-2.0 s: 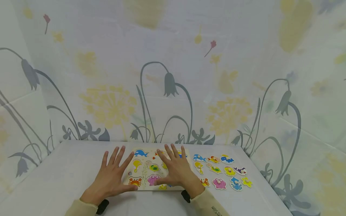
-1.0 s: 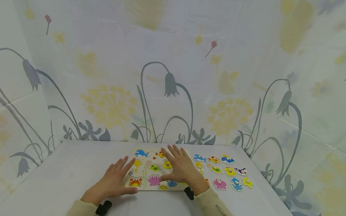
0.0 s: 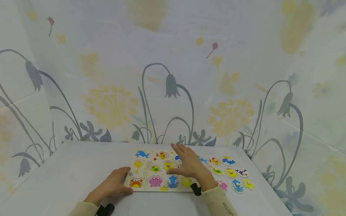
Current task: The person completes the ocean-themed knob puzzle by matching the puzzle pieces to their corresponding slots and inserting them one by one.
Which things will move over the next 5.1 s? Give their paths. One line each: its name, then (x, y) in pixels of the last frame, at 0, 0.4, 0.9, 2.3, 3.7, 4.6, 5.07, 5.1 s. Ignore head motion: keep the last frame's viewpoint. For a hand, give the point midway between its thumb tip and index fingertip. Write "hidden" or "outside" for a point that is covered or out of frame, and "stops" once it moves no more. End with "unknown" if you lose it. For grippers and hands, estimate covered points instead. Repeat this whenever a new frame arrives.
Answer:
light blue dolphin puzzle piece: (203, 160) (203, 160) (203, 160) (203, 160) (199, 159) (180, 156) (163, 154) (162, 154)
right hand: (171, 157) (172, 156) (174, 152) (197, 156) (199, 158) (180, 154) (164, 153) (163, 153)

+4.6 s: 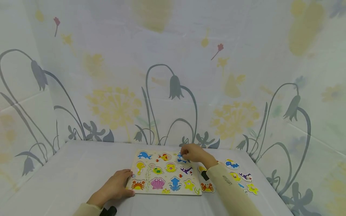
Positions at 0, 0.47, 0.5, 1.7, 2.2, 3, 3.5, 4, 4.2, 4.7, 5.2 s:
light blue dolphin puzzle piece: (183, 159) (165, 156) (164, 156) (143, 156) stops
right hand: (183, 156) (167, 155) (166, 155) (145, 154) (145, 153) (145, 154) (145, 154) (146, 152) (147, 152) (152, 157) (167, 161)

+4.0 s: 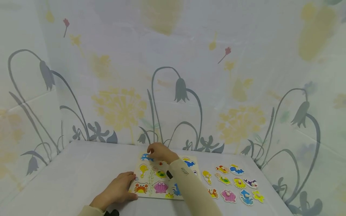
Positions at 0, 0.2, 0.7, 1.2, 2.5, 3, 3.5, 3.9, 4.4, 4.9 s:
right hand: (150, 154) (150, 154) (156, 160) (171, 164) (210, 160) (219, 165) (222, 169) stops

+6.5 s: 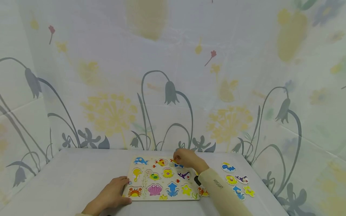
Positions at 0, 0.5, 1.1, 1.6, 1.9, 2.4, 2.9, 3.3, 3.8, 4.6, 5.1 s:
red and yellow fish puzzle piece: (176, 161) (167, 162) (161, 162) stops
right hand: (176, 160) (168, 160) (163, 162) (161, 162) (161, 161) (161, 161) (162, 162) (162, 162) (173, 160) (202, 162) (214, 163)

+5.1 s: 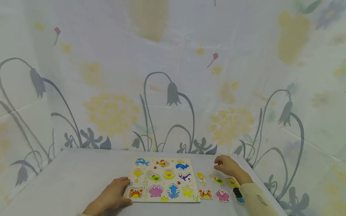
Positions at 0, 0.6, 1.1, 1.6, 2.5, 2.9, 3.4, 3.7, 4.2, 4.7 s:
dark blue whale puzzle piece: (229, 170) (229, 170) (229, 170) (229, 169) (227, 167) (220, 165) (211, 162) (204, 161) (192, 161) (182, 165)
right hand: (215, 165) (225, 167) (228, 169) (230, 169) (228, 167) (220, 164) (211, 161) (205, 160) (193, 159) (184, 162)

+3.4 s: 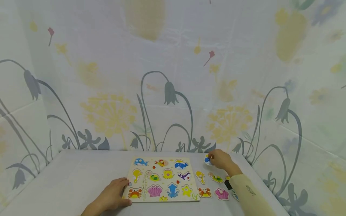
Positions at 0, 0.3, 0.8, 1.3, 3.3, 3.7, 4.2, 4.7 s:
dark blue whale puzzle piece: (210, 160) (203, 159) (191, 160) (181, 164) stops
right hand: (210, 160) (204, 159) (192, 158) (183, 162) (180, 163) (181, 163) (185, 164) (191, 168)

